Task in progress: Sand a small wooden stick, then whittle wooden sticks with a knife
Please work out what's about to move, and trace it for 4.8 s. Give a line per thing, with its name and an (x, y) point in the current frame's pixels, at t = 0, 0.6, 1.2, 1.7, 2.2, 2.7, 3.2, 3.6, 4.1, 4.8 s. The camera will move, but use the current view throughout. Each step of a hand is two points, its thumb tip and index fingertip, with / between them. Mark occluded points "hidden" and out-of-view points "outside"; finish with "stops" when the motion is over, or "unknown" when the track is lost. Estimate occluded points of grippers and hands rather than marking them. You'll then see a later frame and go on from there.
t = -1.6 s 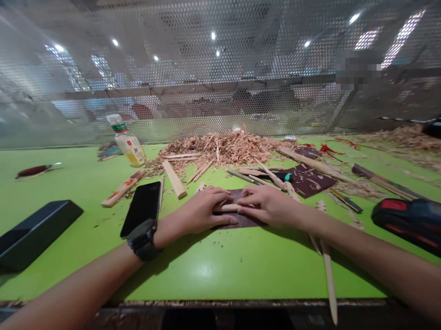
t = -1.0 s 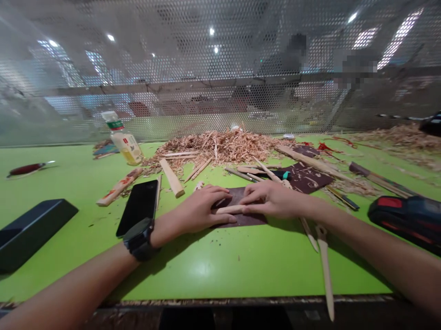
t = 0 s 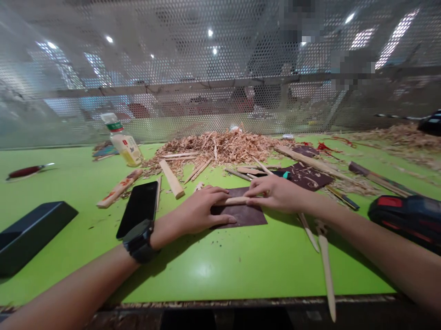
small carved wooden stick: (244, 201) (243, 199) (236, 212) (237, 208) (243, 201) (245, 199) (245, 199) (245, 198) (244, 197) (238, 208)
right hand: (245, 204)/(241, 204) (243, 204)/(241, 205) (238, 213)/(236, 218) (240, 210)/(237, 212) (244, 205)/(240, 205) (245, 202)/(241, 202) (244, 202)/(241, 203) (246, 201)/(242, 201) (246, 200)/(243, 201) (240, 210)/(237, 211)

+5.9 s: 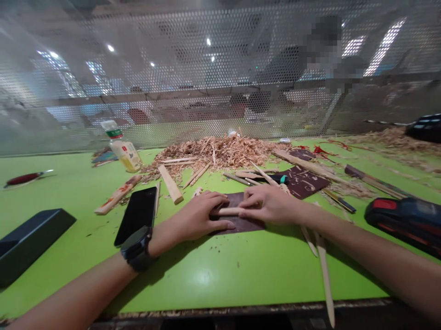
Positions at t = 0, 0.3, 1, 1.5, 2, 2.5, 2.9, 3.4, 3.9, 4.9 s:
small carved wooden stick: (238, 212) (244, 202) (237, 211) (244, 202) stops
left hand: (236, 227)/(230, 208) (237, 228)/(230, 207) (235, 226)/(230, 208) (236, 228)/(231, 206) (237, 227)/(233, 194) (236, 226)/(235, 192) (236, 227)/(229, 182) (236, 228)/(227, 181) (236, 227)/(231, 190) (235, 228)/(230, 201)
right hand: (239, 213)/(237, 215) (243, 207)/(240, 206) (239, 214)/(236, 215) (243, 206)/(240, 205) (246, 202)/(243, 202) (244, 203)/(242, 204) (248, 197)/(247, 197) (248, 199)/(247, 198) (246, 202)/(243, 202) (244, 202)/(241, 202)

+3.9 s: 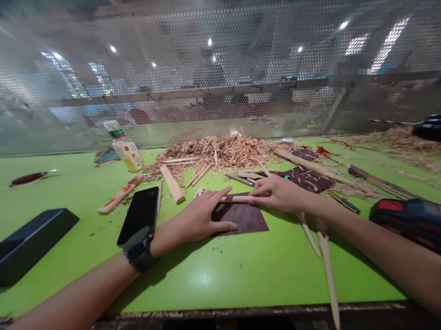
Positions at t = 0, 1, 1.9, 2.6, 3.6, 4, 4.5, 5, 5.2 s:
small carved wooden stick: (246, 199) (247, 199) (246, 199) (236, 219) (240, 214) (241, 204) (241, 196) (239, 186) (238, 182)
left hand: (238, 228)/(232, 190) (237, 229)/(232, 201) (239, 230)/(231, 203) (238, 229)/(231, 208) (238, 227)/(234, 211) (228, 205)/(231, 204) (225, 197)/(227, 200) (222, 190)/(222, 197) (223, 192)/(223, 197)
right hand: (248, 203)/(245, 203) (246, 202)/(243, 202) (247, 203)/(244, 202) (239, 221)/(237, 224) (238, 220)/(233, 219) (240, 202)/(235, 201) (243, 202)/(235, 196) (247, 185)/(243, 183) (252, 173)/(246, 175)

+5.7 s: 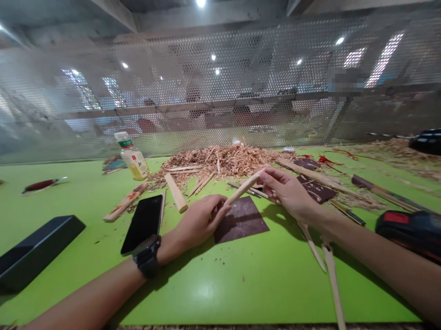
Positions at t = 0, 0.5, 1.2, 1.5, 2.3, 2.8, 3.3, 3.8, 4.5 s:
small carved wooden stick: (245, 187) (267, 182) (250, 217) (253, 209) (250, 217) (249, 224) (254, 214) (258, 209) (257, 213)
left hand: (230, 207)/(228, 209) (234, 213)/(231, 213) (237, 221)/(236, 215) (232, 213)/(235, 212) (238, 231)/(231, 215) (241, 237)/(229, 220) stops
right hand: (258, 175)/(253, 179) (267, 166)/(257, 181) (241, 218)/(245, 226) (245, 211)/(248, 220) (241, 219)/(240, 220) (241, 222)/(236, 223) (243, 216)/(240, 217) (245, 213)/(241, 212) (244, 216)/(243, 217)

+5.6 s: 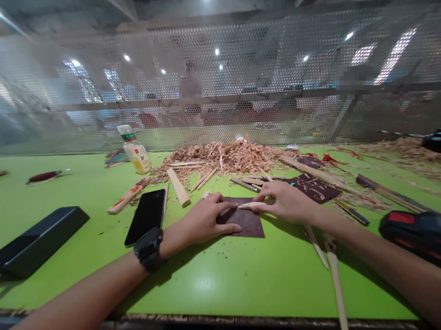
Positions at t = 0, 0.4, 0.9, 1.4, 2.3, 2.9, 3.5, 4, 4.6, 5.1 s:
small carved wooden stick: (260, 206) (259, 209) (256, 214) (256, 216) (258, 210) (256, 213) (257, 209) (258, 204) (249, 221) (252, 216)
right hand: (247, 209)/(251, 209) (249, 211)/(252, 209) (247, 216)/(246, 215) (248, 217)/(245, 216) (248, 213)/(250, 211) (248, 215)/(245, 216) (250, 214)/(241, 213) (252, 209)/(244, 206) (247, 219)/(249, 221) (247, 219)/(253, 220)

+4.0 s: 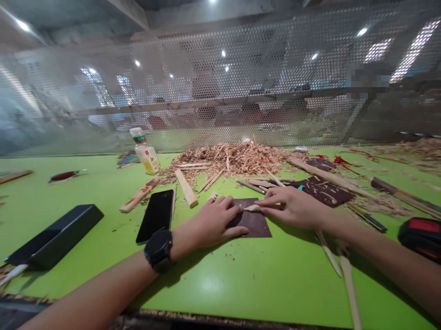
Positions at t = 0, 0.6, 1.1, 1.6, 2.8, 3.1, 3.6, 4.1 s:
small carved wooden stick: (266, 206) (257, 224) (260, 219) (265, 210) (261, 206) (263, 207) (264, 208) (260, 202)
left hand: (249, 234)/(242, 213) (249, 233)/(240, 215) (249, 233)/(241, 215) (248, 232)/(241, 213) (247, 209)/(247, 207) (249, 210)/(249, 203) (251, 210)/(247, 207) (247, 204)/(244, 202)
right hand: (259, 211)/(251, 208) (255, 221)/(256, 223) (255, 221)/(261, 223) (256, 213)/(261, 214) (258, 202)/(261, 215) (258, 201)/(273, 219) (259, 199)/(279, 221) (256, 203)/(266, 212)

